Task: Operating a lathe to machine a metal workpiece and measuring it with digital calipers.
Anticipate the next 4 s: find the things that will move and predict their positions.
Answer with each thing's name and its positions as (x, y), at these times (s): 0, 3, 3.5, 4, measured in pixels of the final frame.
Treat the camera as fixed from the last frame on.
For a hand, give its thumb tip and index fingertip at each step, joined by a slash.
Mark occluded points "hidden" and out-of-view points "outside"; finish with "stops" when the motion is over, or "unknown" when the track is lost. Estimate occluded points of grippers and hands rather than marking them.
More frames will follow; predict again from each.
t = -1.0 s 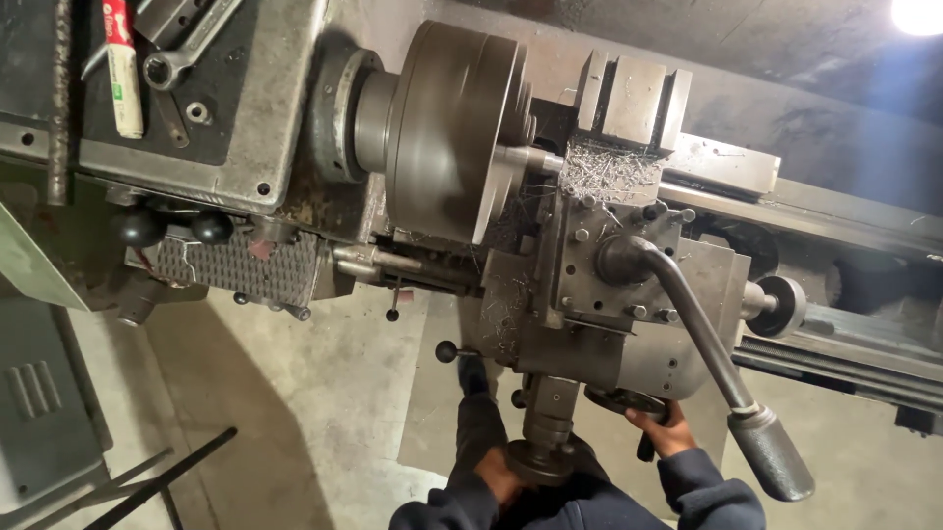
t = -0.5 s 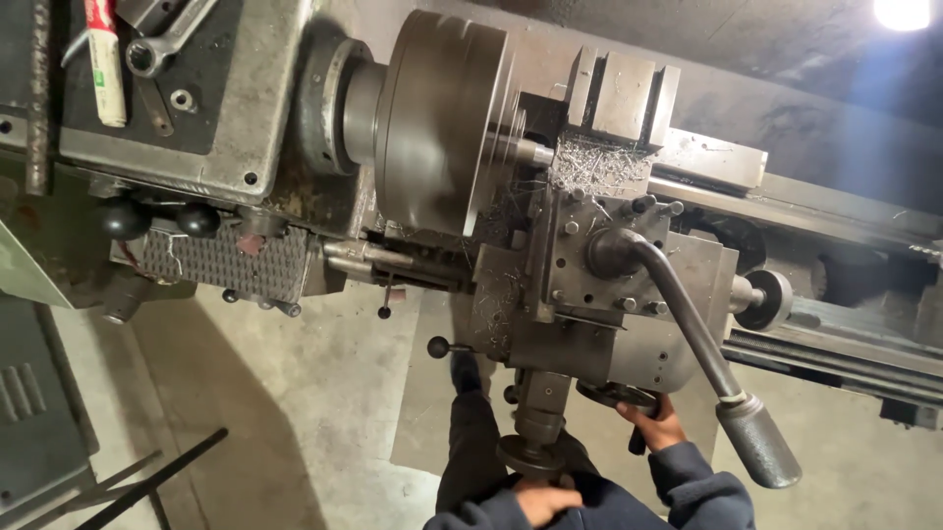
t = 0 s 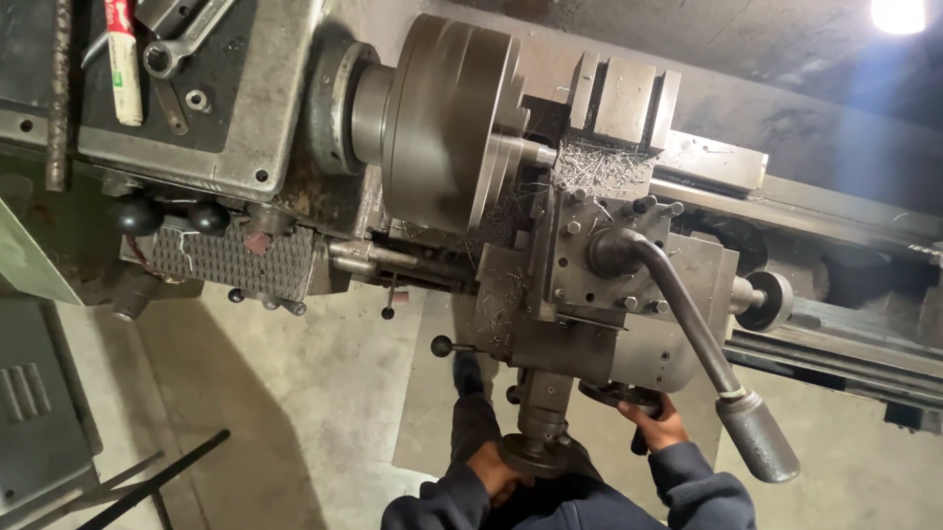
small metal cross-slide handwheel: (535, 455) hidden hidden (510, 471)
dark carriage handwheel with crank handle: (622, 396) (633, 412) (631, 411) hidden
right hand: (624, 406)/(640, 388) (610, 430)/(613, 404) (608, 426)/(610, 403) (584, 438)/(593, 408)

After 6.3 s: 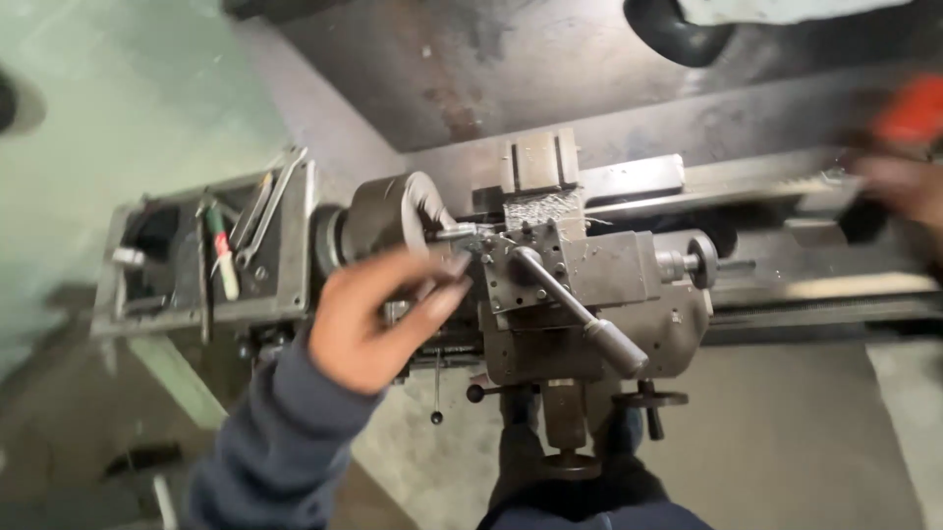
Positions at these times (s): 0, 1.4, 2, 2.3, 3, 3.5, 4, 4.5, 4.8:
red digital caliper: (911, 115) (598, 213) (599, 226) (584, 228) (592, 229) (596, 197) (532, 279) (526, 299) (590, 178)
left hand: (438, 297)/(443, 257) (593, 188)/(575, 216) (596, 203)/(548, 225) (571, 213)/(586, 242) (582, 209)/(598, 233) (576, 184)/(602, 210) (512, 237)/(542, 273) (509, 258)/(538, 294) (567, 151)/(589, 177)
right hand: (797, 173)/(800, 115) (550, 383)/(603, 355) (549, 381)/(605, 352) (543, 376)/(590, 349) (547, 365)/(597, 338) (551, 376)/(608, 343) (549, 315)/(541, 288) (532, 329)/(540, 306) (552, 360)/(584, 341)

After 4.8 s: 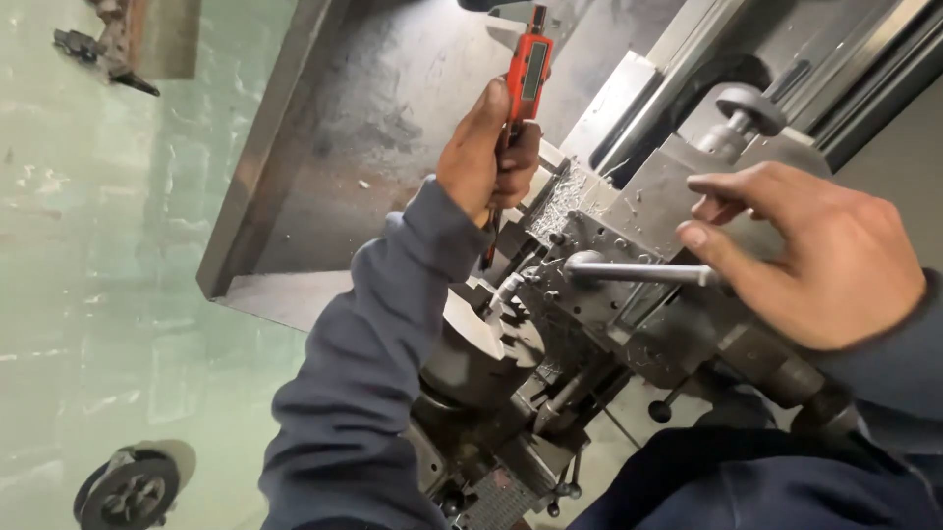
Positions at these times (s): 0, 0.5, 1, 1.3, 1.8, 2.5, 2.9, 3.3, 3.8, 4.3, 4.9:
red digital caliper: (530, 75) (595, 115) (605, 120) (610, 128) (609, 131) (593, 123) (596, 125) (598, 127) (599, 131) (596, 132) (591, 131)
left hand: (495, 84)/(547, 76) (569, 114)/(564, 165) (581, 115)/(562, 171) (589, 125)/(616, 127) (588, 130)/(614, 134) (570, 120)/(615, 127) (576, 123)/(619, 129) (576, 125)/(620, 133) (575, 126)/(620, 135) (573, 126)/(618, 137) (568, 130)/(614, 136)
right hand: (690, 230)/(700, 182) (711, 232)/(720, 177) (718, 233)/(732, 188) (719, 234)/(736, 185) (713, 221)/(735, 180) (724, 216)/(744, 184) (721, 210)/(745, 180) (718, 216)/(737, 178) (723, 216)/(731, 168) (704, 216)/(730, 168) (693, 211)/(725, 164)

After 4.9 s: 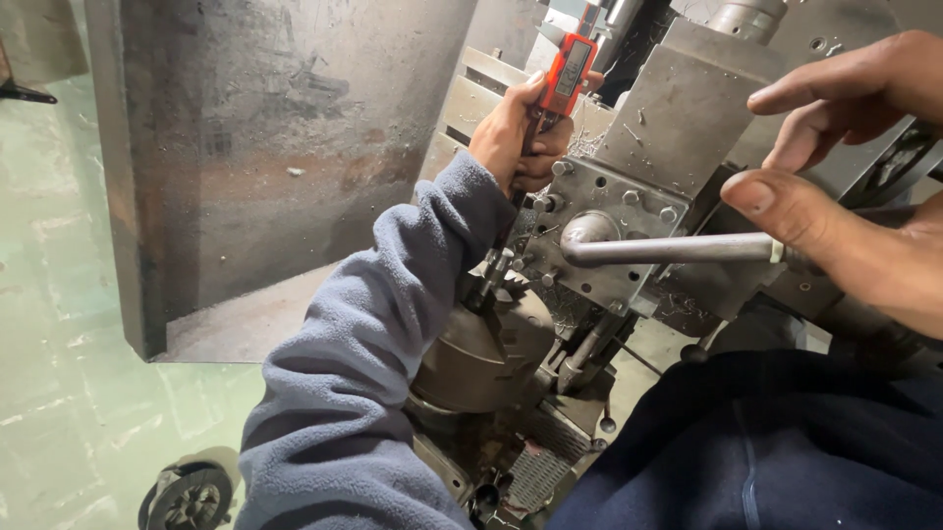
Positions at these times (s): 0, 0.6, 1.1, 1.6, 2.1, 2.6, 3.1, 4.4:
red digital caliper: (567, 75) (562, 74) (562, 72) (561, 77) (558, 66) (471, 9) outside (183, 181)
left hand: (536, 81)/(600, 74) (530, 75)/(593, 75) (528, 75)/(593, 74) (526, 79)/(590, 81) (524, 72)/(589, 73) (428, 19)/(521, 7) unknown
right hand: (730, 186)/(775, 107) (726, 188)/(762, 111) (725, 198)/(760, 107) (728, 210)/(754, 125) (737, 209)/(776, 120) (692, 255)/(717, 175) (517, 479)/(362, 192) outside/(485, 451)

